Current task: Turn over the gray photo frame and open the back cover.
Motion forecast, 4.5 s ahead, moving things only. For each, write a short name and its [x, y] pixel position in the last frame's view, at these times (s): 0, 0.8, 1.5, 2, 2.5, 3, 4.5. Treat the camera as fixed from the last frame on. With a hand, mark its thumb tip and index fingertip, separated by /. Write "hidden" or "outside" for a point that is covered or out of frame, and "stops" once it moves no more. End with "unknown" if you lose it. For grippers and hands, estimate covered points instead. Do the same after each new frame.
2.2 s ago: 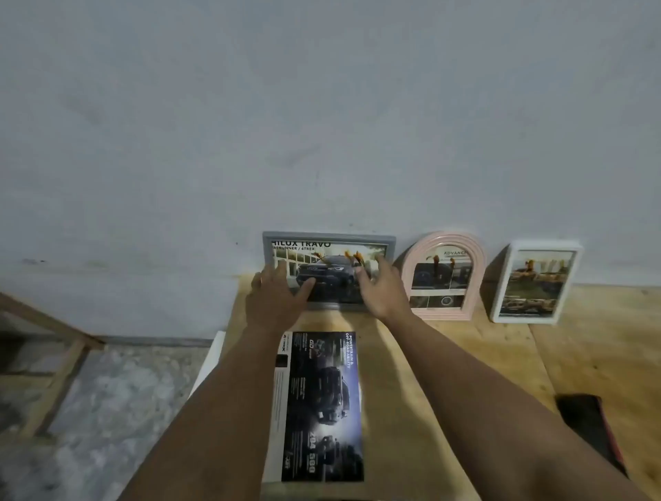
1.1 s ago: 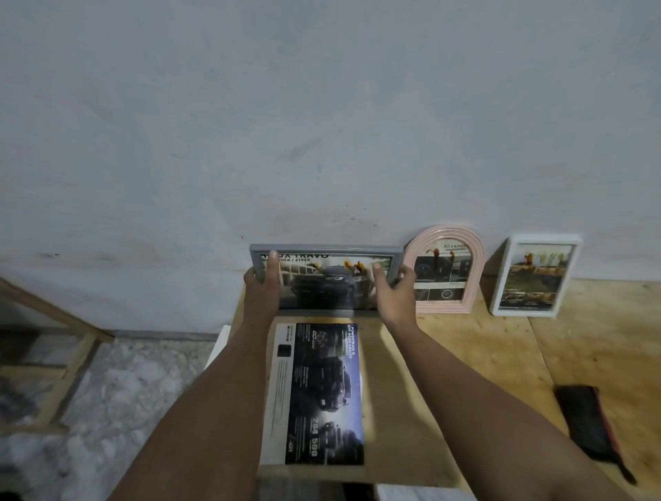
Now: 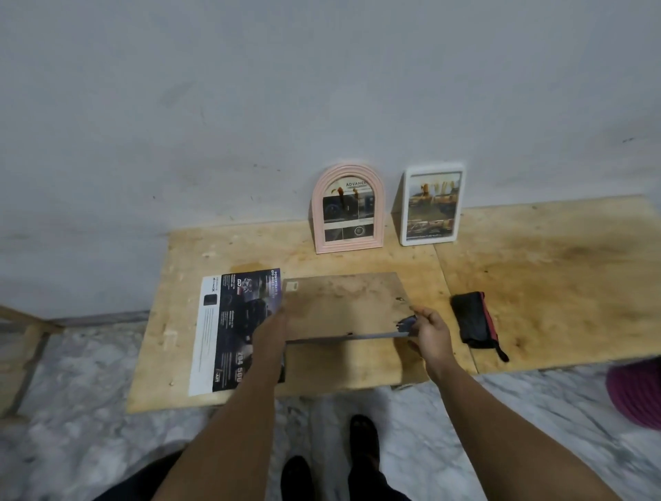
left hand: [291, 299]/[295, 323] [307, 334]/[300, 339] [309, 336]/[303, 344] [309, 336]/[303, 346] [307, 338]/[301, 339] [315, 339]/[299, 337] [317, 348]/[298, 333]
right hand: [419, 323]/[412, 312] [403, 327]/[405, 333] [408, 329]/[413, 338] [407, 328]/[410, 336] [399, 324]/[407, 337] [400, 324]/[409, 336] [413, 328]/[414, 330]

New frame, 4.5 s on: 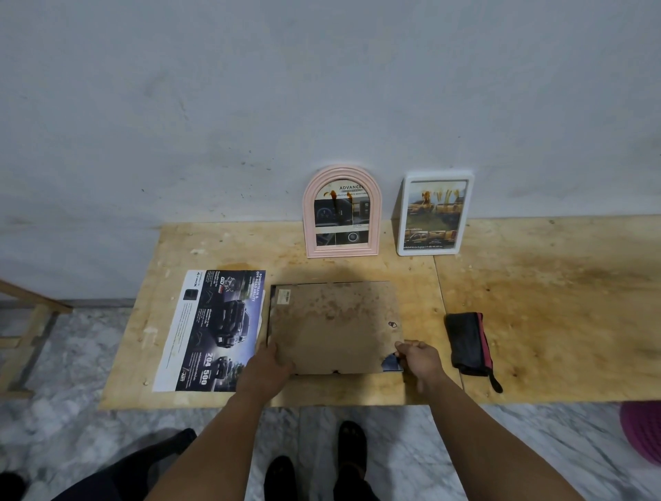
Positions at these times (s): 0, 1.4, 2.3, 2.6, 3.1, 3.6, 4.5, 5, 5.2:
brown backing board: [336, 327] [341, 329] [341, 330] [343, 329] [345, 330] [347, 328] [447, 314] [464, 307] [463, 301]
left hand: [292, 361]/[276, 342] [293, 363]/[279, 348] [287, 362]/[280, 350] [286, 362]/[280, 350] [287, 361]/[280, 345] [271, 365]/[273, 339] [279, 364]/[271, 339] [290, 366]/[270, 337] [292, 366]/[275, 336]
right hand: [398, 348]/[399, 351] [400, 352]/[402, 354] [406, 349]/[403, 357] [405, 348]/[403, 354] [409, 351]/[410, 353] [402, 344]/[413, 358] [516, 321]/[520, 314] [501, 300]/[516, 302] [425, 310]/[427, 295]

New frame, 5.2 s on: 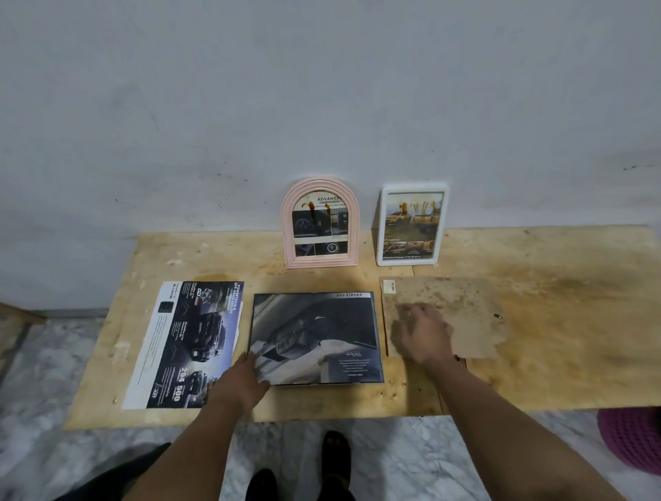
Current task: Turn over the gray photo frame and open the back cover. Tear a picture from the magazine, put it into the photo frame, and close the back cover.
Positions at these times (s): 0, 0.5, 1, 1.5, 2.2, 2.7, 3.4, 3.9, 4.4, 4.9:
magazine picture with gray car seats: [315, 338] [315, 338] [315, 338] [315, 338] [313, 336] [252, 292] [109, 332] [113, 360] [127, 354] [130, 351]
magazine picture with black trucks and dashboard: [187, 343] [187, 343] [187, 343] [187, 343] [187, 343] [187, 343] [187, 343] [187, 343] [189, 350] [191, 323]
left hand: [268, 380]/[252, 350] [270, 377]/[255, 356] [270, 376]/[255, 356] [269, 376]/[254, 354] [263, 384]/[257, 363] [187, 303]/[222, 322] [73, 382]/[81, 384] [104, 418]/[86, 398] [135, 399]/[119, 380] [149, 409]/[123, 382]
right hand: [401, 322]/[404, 307] [335, 350]/[370, 300] [336, 352]/[373, 302] [346, 331]/[374, 297] [361, 311]/[364, 285] [262, 245]/[260, 231] [163, 290]/[167, 282] [183, 300]/[181, 279] [194, 327]/[197, 282] [201, 304]/[207, 271]

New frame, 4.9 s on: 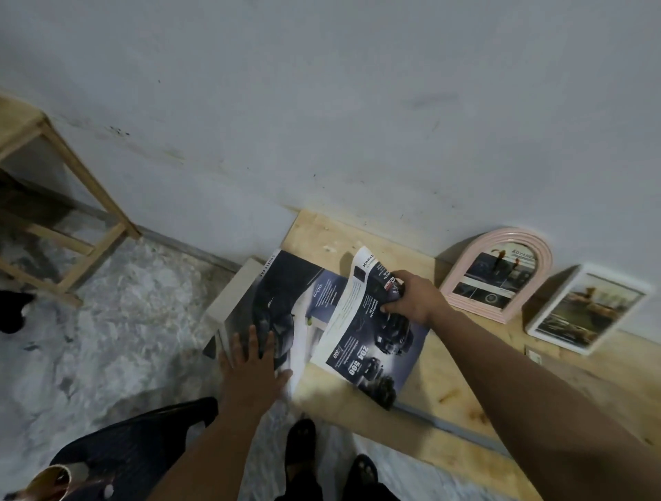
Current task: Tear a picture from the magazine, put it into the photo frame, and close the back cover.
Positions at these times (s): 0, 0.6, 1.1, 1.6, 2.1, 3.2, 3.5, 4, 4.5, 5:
brown backing board: [594, 403] [594, 403] [594, 403] [594, 403] [594, 403] [594, 403] [594, 403] [563, 414] [576, 416] [559, 393]
magazine picture with black trucks and dashboard: [374, 329] [452, 345] [469, 390] [469, 391] [465, 386] [455, 385] [454, 386] stops
left hand: [288, 386]/[267, 348] [400, 333]/[400, 352] [418, 378]/[416, 380] [426, 370]/[416, 344] [438, 364]/[424, 341] [422, 395]/[418, 355] [420, 397]/[415, 357] [423, 399]/[412, 365] [425, 399]/[413, 360] [428, 402]/[418, 370]
right hand: [383, 312]/[388, 279] [489, 342]/[483, 343] [519, 411]/[527, 415] [520, 412]/[523, 392] [508, 416]/[512, 396] [508, 416]/[503, 390] [567, 411]/[566, 397] [595, 440]/[629, 458] [651, 465]/[645, 467] [653, 442]/[650, 430]

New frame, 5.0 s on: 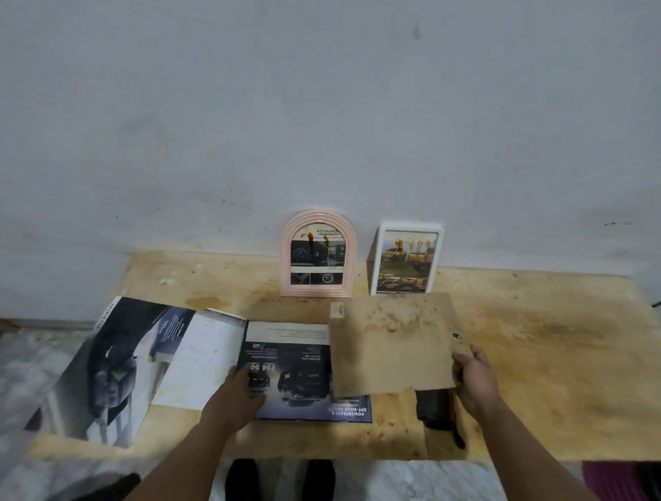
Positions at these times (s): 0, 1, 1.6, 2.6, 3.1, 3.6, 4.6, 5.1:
brown backing board: [397, 344] [307, 370] stops
left hand: [263, 399]/[256, 371] [260, 393]/[246, 370] [270, 370]/[261, 344] [293, 368]/[280, 331] [294, 376]/[277, 330] [295, 377]/[279, 333] [258, 407]/[251, 363] [251, 407]/[247, 367]
right hand: [458, 359]/[458, 349] [355, 399]/[368, 391] [318, 362]/[337, 324] [296, 379]/[317, 325] [308, 375]/[338, 330] [308, 378]/[337, 329] [323, 401]/[338, 355] [346, 399]/[347, 362]

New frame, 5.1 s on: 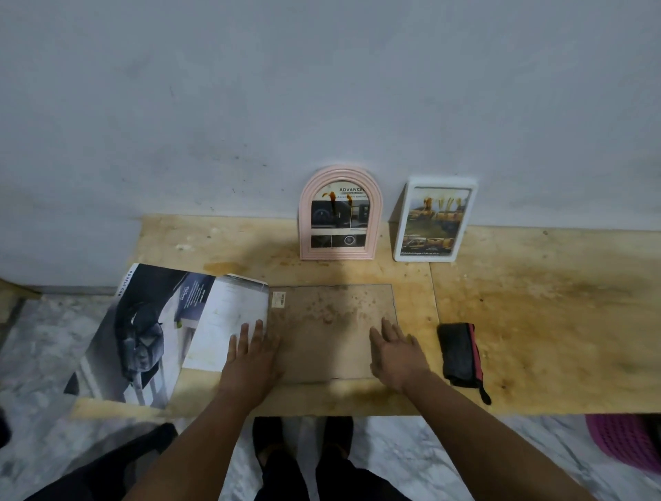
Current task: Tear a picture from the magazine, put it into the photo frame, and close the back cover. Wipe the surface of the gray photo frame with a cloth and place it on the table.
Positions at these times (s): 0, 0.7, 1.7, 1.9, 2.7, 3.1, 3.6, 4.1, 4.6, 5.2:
gray photo frame: [332, 334] [334, 337] [355, 318] [364, 310] [355, 334] [344, 334] stops
brown backing board: [332, 334] [334, 337] [354, 313] hidden hidden hidden hidden hidden hidden hidden
magazine picture with black trucks and dashboard: hidden hidden hidden [361, 310] [353, 333] [343, 334] stops
black cloth with red trim: [460, 354] [460, 354] [460, 354] [460, 354] [460, 354] [458, 349] [444, 335] [381, 362] [356, 434] [326, 373]
left hand: [281, 368]/[274, 330] [275, 384]/[265, 373] [268, 323]/[289, 328] [293, 312]/[301, 310] [290, 324]/[304, 334] [289, 320]/[298, 333] [296, 352]/[299, 359] [287, 410]/[279, 403] [268, 461]/[272, 446] [301, 386]/[279, 332]
right hand: [375, 360]/[375, 324] [375, 370]/[378, 332] [444, 314]/[426, 312] [452, 303]/[440, 305] [439, 327]/[421, 334] [456, 352]/[480, 350] [444, 335]/[442, 334] [381, 364]/[373, 362] [362, 416]/[357, 438] [325, 358]/[322, 367]

